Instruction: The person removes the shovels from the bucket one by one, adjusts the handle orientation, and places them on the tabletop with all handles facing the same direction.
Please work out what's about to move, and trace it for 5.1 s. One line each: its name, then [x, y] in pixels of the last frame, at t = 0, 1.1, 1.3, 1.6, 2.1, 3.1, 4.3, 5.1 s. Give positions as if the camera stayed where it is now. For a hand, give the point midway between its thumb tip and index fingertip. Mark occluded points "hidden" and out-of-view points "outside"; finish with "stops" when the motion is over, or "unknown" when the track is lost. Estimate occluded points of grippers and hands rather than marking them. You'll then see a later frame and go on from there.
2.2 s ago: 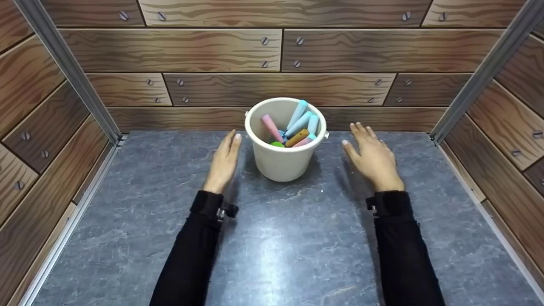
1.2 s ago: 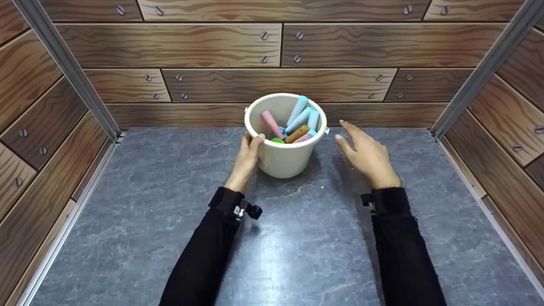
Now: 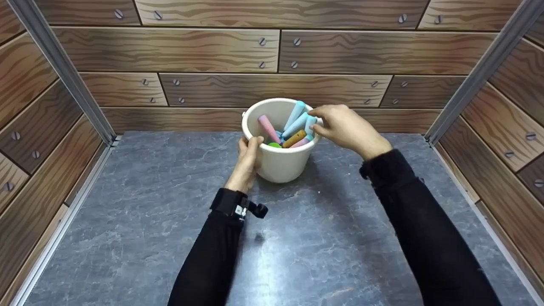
light blue toy shovel: [292, 121] [290, 121] [287, 121] [287, 126] [288, 127] [290, 119] [299, 109] [309, 105]
right hand: [316, 127] [305, 115] [301, 115] [296, 123] [297, 125] [303, 113] [316, 107] [333, 106]

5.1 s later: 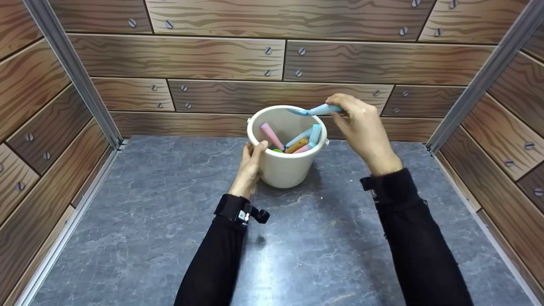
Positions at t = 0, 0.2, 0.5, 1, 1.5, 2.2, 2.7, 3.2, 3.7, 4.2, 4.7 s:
light blue toy shovel: [313, 111] [315, 110] [320, 110] [334, 115] [348, 123] [366, 133] [373, 139] [382, 143] [388, 149] [390, 155] [390, 158]
right hand: [336, 113] [339, 114] [342, 119] [355, 128] [368, 137] [382, 145] [391, 150] [400, 153] [404, 156] [406, 161] [403, 166]

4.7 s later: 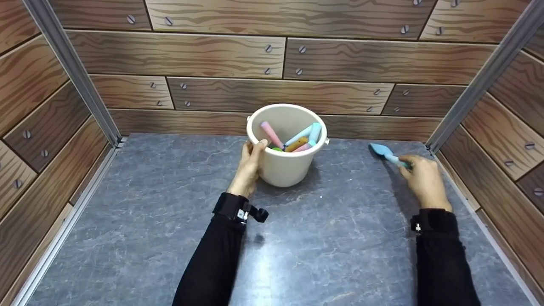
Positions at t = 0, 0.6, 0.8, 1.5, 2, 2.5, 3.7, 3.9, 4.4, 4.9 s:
right hand: [403, 165] [398, 176] [398, 177] [396, 167] [394, 154] [388, 153] [347, 140] [342, 137] [326, 134] [317, 137]

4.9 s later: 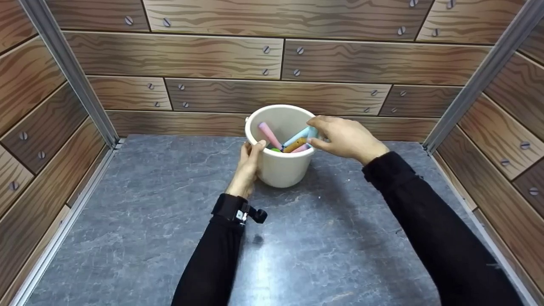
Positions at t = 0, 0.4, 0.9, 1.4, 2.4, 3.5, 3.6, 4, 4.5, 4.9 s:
green trowel with wooden handle: [287, 150] [287, 150] [287, 150] [285, 150] [285, 148] [283, 145] [284, 144] [285, 141] [288, 136] [287, 131]
right hand: [315, 138] [302, 145] [294, 151] [293, 154] [290, 156] [295, 142] [295, 141] [297, 138] [302, 133] [303, 126]

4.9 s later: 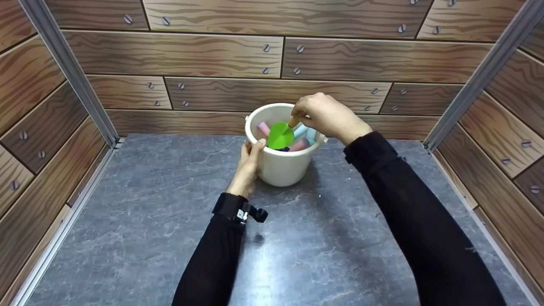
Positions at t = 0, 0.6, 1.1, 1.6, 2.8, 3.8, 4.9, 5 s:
green trowel with wooden handle: [287, 129] [291, 122] [297, 113] [305, 104] [320, 97] [342, 103] [352, 125] [353, 127]
right hand: [303, 125] [307, 121] [314, 112] [326, 105] [343, 103] [364, 110] [371, 131] [371, 132]

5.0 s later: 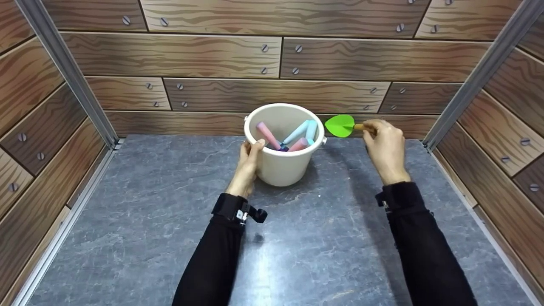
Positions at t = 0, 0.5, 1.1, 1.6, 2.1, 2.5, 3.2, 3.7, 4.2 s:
green trowel with wooden handle: [352, 127] [355, 133] [361, 141] [365, 147] [365, 151] [363, 154] [361, 157] stops
right hand: [370, 132] [372, 137] [378, 144] [382, 149] [381, 153] [374, 158] [370, 164] [367, 168] [366, 171]

